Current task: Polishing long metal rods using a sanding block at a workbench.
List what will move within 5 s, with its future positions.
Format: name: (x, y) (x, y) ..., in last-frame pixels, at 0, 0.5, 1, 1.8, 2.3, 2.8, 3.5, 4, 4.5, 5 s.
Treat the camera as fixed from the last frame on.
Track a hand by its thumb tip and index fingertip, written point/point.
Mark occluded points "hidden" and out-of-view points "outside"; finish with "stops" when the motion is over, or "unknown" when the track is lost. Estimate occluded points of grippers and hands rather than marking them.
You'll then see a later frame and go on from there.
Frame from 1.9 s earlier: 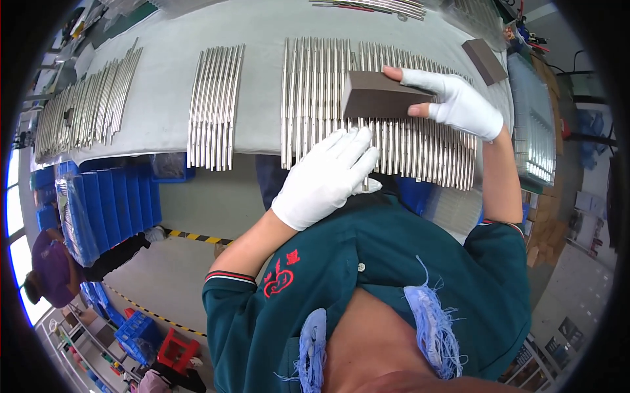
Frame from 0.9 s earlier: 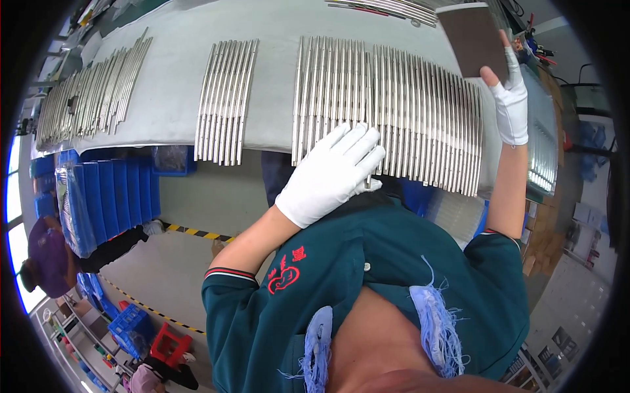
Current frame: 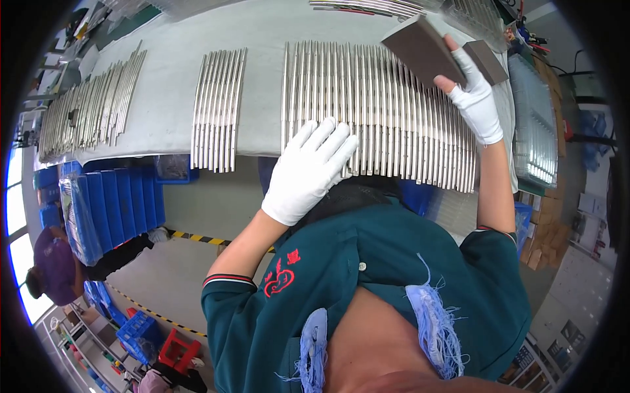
dark brown sanding block: (423, 51) (373, 94) (361, 94) (509, 44) (502, 44) (502, 43) (497, 41) (407, 64) (387, 80) (348, 78)
left hand: (335, 168)/(351, 138) (356, 184)/(360, 147) (360, 183)/(357, 147) (347, 186)/(352, 143) (321, 114)/(292, 81) (346, 112)/(301, 79) (337, 167)/(357, 128) (351, 184)/(360, 150) (362, 186)/(362, 153) (366, 183)/(362, 151)
right hand: (436, 78)/(445, 37) (397, 111)/(369, 74) (396, 114)/(368, 75) (498, 56)/(529, 57) (492, 56)/(525, 53) (494, 54)/(526, 52) (490, 55)/(521, 51) (425, 92)/(422, 46) (414, 97)/(384, 59) (385, 96)/(355, 58)

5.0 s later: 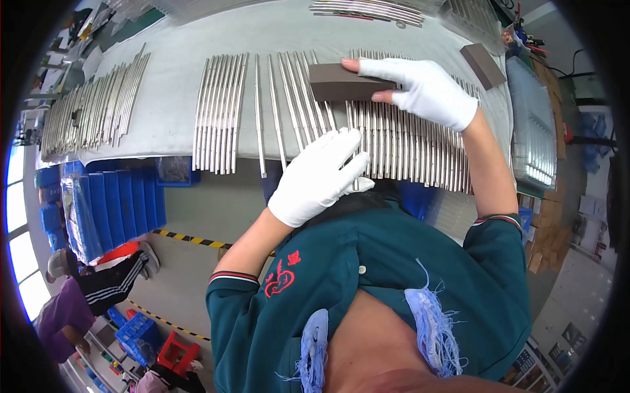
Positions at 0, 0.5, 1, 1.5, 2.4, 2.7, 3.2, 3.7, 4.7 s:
dark brown sanding block: (346, 83) (469, 25) (495, 44) (498, 52) (508, 45) (507, 43) (511, 50) stops
large row of metal rods: (386, 118) (386, 118) (386, 118) (396, 118) (392, 115) (374, 108) stops
small bunch of metal rods: (231, 112) (231, 112) (231, 112) (231, 112) (231, 112) (231, 112) (231, 105) (266, 96) (284, 107)
left hand: (365, 186)/(360, 154) (355, 188)/(360, 152) (288, 102)/(255, 85) (327, 108)/(304, 87) (349, 195)/(337, 124) (348, 185)/(340, 120) (278, 177)/(241, 128) (320, 197)/(306, 134) (312, 183)/(274, 114)
right hand: (383, 100)/(353, 63) (473, 52)/(495, 27) (488, 55)/(520, 51) (494, 57)/(525, 53) (498, 56)/(528, 57) (497, 58)/(527, 59) (503, 62)/(528, 64) stops

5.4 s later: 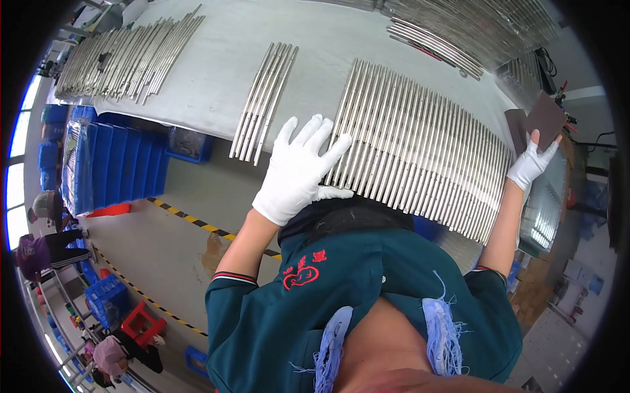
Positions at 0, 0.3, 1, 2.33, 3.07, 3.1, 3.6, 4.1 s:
dark brown sanding block: (544, 119) (541, 110) (361, 94) (445, 117) (439, 118) (439, 118) (366, 98) (389, 99)
left hand: (340, 193)/(347, 134) (322, 171)/(341, 141) (349, 194)/(346, 153) (343, 201)/(346, 152) (329, 182)/(347, 153) (332, 185)/(348, 154) (345, 198)/(351, 155) (343, 195)/(352, 156)
right hand: (536, 129)/(557, 135) (529, 123)/(555, 123) (385, 122)/(368, 75) (454, 148)/(462, 104) (450, 151)/(454, 103) (450, 150)/(454, 104) (399, 126)/(376, 82) (411, 120)/(389, 78)

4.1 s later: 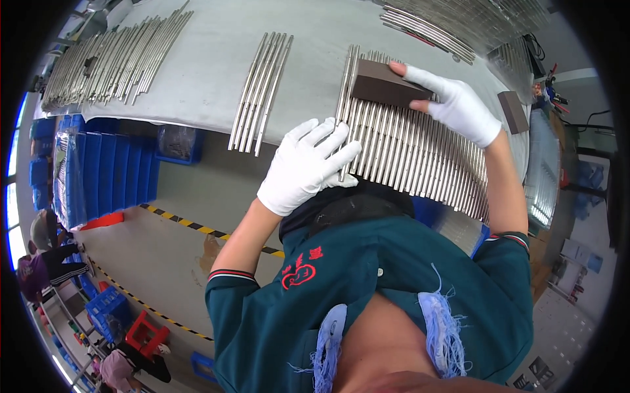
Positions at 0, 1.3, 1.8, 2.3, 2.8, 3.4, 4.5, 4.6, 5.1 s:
dark brown sanding block: (388, 84) (460, 105) (435, 109) (365, 82) (382, 81) (355, 77) (451, 110) (445, 111) (378, 91)
left hand: (346, 183)/(353, 143) (326, 172)/(343, 127) (334, 174)/(341, 138) (345, 173)/(346, 139) (344, 171)/(351, 139) (347, 173)/(347, 140) (335, 175)/(367, 136) (339, 173)/(363, 138) (356, 190)/(362, 147)
right hand: (410, 105)/(388, 64) (465, 133)/(482, 95) (446, 141)/(452, 91) (395, 108)/(369, 66) (402, 97)/(381, 57) (386, 97)/(364, 57) (458, 141)/(471, 98) (454, 144)/(464, 98) (405, 116)/(390, 70)

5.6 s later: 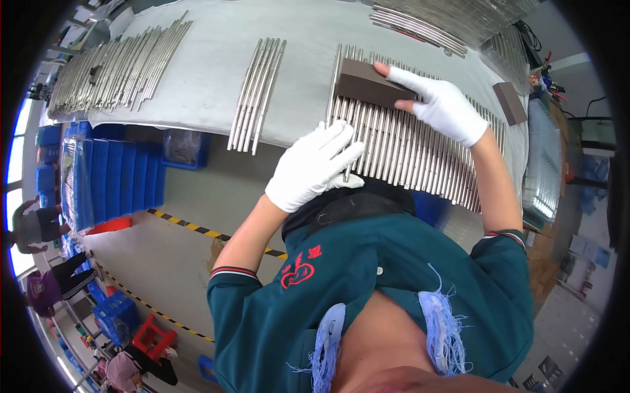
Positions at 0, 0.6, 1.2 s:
dark brown sanding block: (372, 84) (538, 88) (527, 84)
left hand: (355, 185)/(359, 143) (356, 181)/(352, 123) (357, 142)/(333, 104)
right hand: (401, 104)/(380, 64) (525, 100)/(552, 100) (515, 98)/(545, 98)

